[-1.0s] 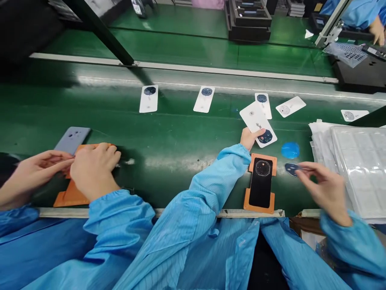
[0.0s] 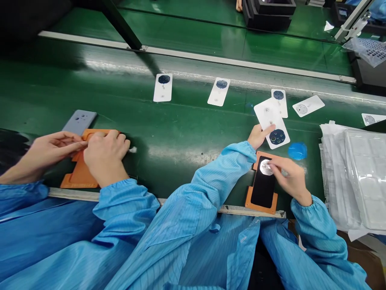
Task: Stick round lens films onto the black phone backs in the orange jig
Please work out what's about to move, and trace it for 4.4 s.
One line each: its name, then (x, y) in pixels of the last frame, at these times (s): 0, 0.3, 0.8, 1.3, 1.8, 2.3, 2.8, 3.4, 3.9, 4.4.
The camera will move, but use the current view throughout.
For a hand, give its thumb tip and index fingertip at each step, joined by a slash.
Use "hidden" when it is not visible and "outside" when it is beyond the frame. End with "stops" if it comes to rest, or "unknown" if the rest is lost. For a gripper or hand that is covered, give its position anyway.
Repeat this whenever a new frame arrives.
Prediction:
white phone back cover: (271, 123) (285, 133) (287, 136) (291, 140) (272, 134) (271, 183) (267, 179) (264, 183) (311, 170) (313, 136)
round camera lens glass: (267, 168) (268, 168) (268, 168) (268, 168) (268, 168) hidden hidden hidden (288, 166) (292, 136)
left hand: (278, 124)/(276, 127) (293, 135)/(290, 136) (291, 138)/(292, 138) (297, 145)/(297, 141) (271, 136)/(270, 129) (260, 184)/(270, 178) (256, 176)/(262, 170) (252, 190)/(262, 178) (279, 167)/(273, 163) (289, 138)/(278, 141)
right hand: (273, 165)/(269, 165) (292, 138)/(292, 140) (294, 140)/(294, 142) (296, 142)/(294, 143) (305, 157)/(307, 160) (281, 186)/(273, 179) (280, 183)/(271, 177) (274, 193)/(268, 175) (309, 175)/(305, 171) (310, 139)/(308, 138)

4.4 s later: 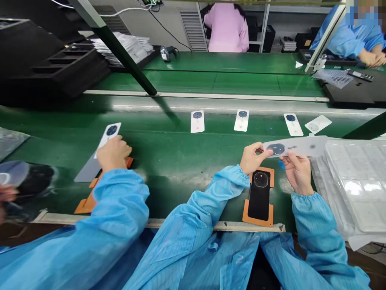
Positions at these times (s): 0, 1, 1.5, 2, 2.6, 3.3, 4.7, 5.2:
white phone back cover: (294, 147) (342, 125) stops
white phone back cover: hidden hidden (236, 127) (245, 131) (250, 134) (263, 134) (270, 148) (256, 182)
round camera lens glass: hidden hidden hidden outside (262, 179) stops
round blue protective film: hidden hidden hidden hidden hidden hidden (279, 152) (290, 163)
left hand: (272, 151)/(265, 154) (258, 144)/(254, 131) (245, 136)/(244, 137) (250, 138)/(248, 138) (254, 141)/(252, 140) (268, 144)/(267, 143) (268, 150)/(269, 147) (253, 181)/(261, 174)
right hand: (289, 150)/(289, 149) (282, 129)/(286, 133) outside outside (268, 184)/(262, 181) (274, 160)/(273, 159) (286, 155)/(285, 157) (283, 176)/(282, 170)

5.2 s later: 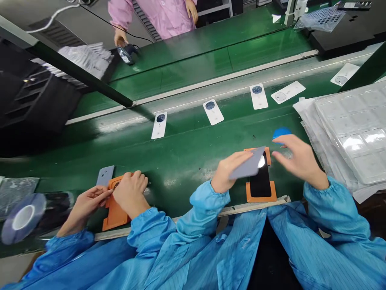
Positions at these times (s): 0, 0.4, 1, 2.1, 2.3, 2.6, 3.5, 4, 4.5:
white phone back cover: (248, 164) (260, 175) (259, 171) (280, 157) (285, 135) (276, 116) (248, 88) (285, 88) (322, 81)
round camera lens glass: (261, 161) hidden hidden hidden (265, 147) (262, 126) (244, 103) (283, 81) hidden
left hand: (245, 164)/(252, 155) (251, 174)/(260, 166) (250, 172)/(256, 165) (254, 165)/(251, 151) (261, 155)/(259, 152) (257, 130)/(254, 136) (235, 108)/(235, 113) (245, 121)/(246, 124) (252, 123)/(247, 107)
right hand: (276, 151)/(273, 146) (272, 170)/(260, 167) (271, 168)/(260, 164) (278, 162)/(271, 158) (273, 151)/(274, 148) (259, 132)/(264, 127) (242, 105)/(247, 97) (278, 96)/(294, 84) (273, 109)/(273, 109)

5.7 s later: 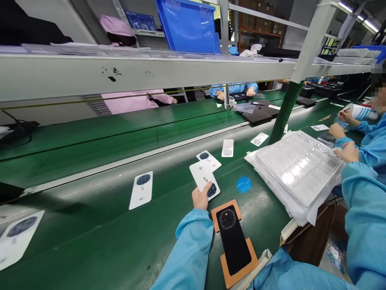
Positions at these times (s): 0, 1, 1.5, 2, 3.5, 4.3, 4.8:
white phone back cover: (204, 180) (206, 171) (206, 170) (207, 170) (234, 179) (234, 234) (233, 231)
left hand: (211, 182)/(209, 181) (204, 176)/(209, 177) (204, 176)/(209, 177) (205, 176)/(210, 177) (235, 186)/(235, 178) (227, 241)/(234, 223) (224, 238)/(228, 223)
right hand: (334, 146)/(337, 144) (227, 215)/(233, 209) (221, 208)/(222, 209) (232, 223)/(226, 212) (233, 179)/(233, 182) (245, 220)/(236, 217) (243, 224)/(233, 223)

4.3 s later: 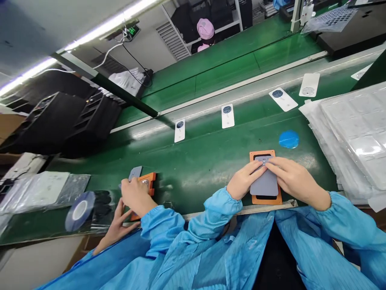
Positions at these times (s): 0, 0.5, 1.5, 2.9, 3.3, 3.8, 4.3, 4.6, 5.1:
white phone back cover: (264, 176) (263, 173) (283, 161) (291, 90) (332, 70) stops
white phone back cover: hidden hidden hidden hidden (262, 128) (242, 121) (246, 122) (244, 120) (246, 118)
round camera lens glass: hidden hidden (264, 158) (279, 84) hidden hidden hidden hidden hidden
round camera lens glass: hidden hidden hidden hidden hidden hidden outside (299, 149) (264, 162)
left hand: (256, 177)/(266, 168) (255, 175)/(260, 166) (262, 168)/(258, 156) (248, 123)/(250, 125) (262, 129)/(262, 119) (249, 124)/(248, 125) (253, 125)/(252, 126) (253, 123)/(252, 124) (252, 121)/(254, 123)
right hand: (277, 169)/(268, 164) (273, 172)/(265, 167) (283, 165)/(275, 159) (280, 82)/(295, 82) (273, 120)/(273, 123) outside outside (302, 152)/(303, 148) (260, 161)/(273, 161)

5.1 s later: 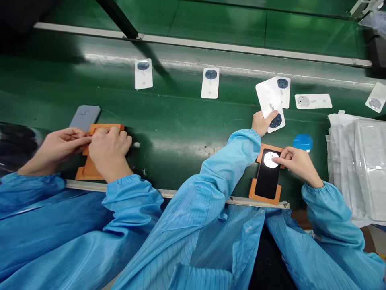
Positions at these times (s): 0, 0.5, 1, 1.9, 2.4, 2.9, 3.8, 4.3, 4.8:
white phone back cover: (270, 105) (296, 107) (299, 118) (300, 122) (303, 128) (301, 125) (273, 173) (269, 172) (269, 174)
left hand: (277, 111)/(276, 114) (300, 120)/(295, 118) (303, 125)/(302, 122) (304, 128)/(303, 124) (310, 133)/(309, 126) (303, 130)/(300, 125) (262, 175)/(278, 169) (260, 169)/(266, 165) (254, 177)/(263, 171)
right hand: (272, 159)/(283, 163) (302, 127)/(303, 128) (306, 126)/(303, 127) (306, 127)/(303, 128) (308, 127)/(304, 128) (308, 130)/(307, 131) (288, 177)/(280, 171) (284, 174)/(275, 166) (280, 184)/(272, 167)

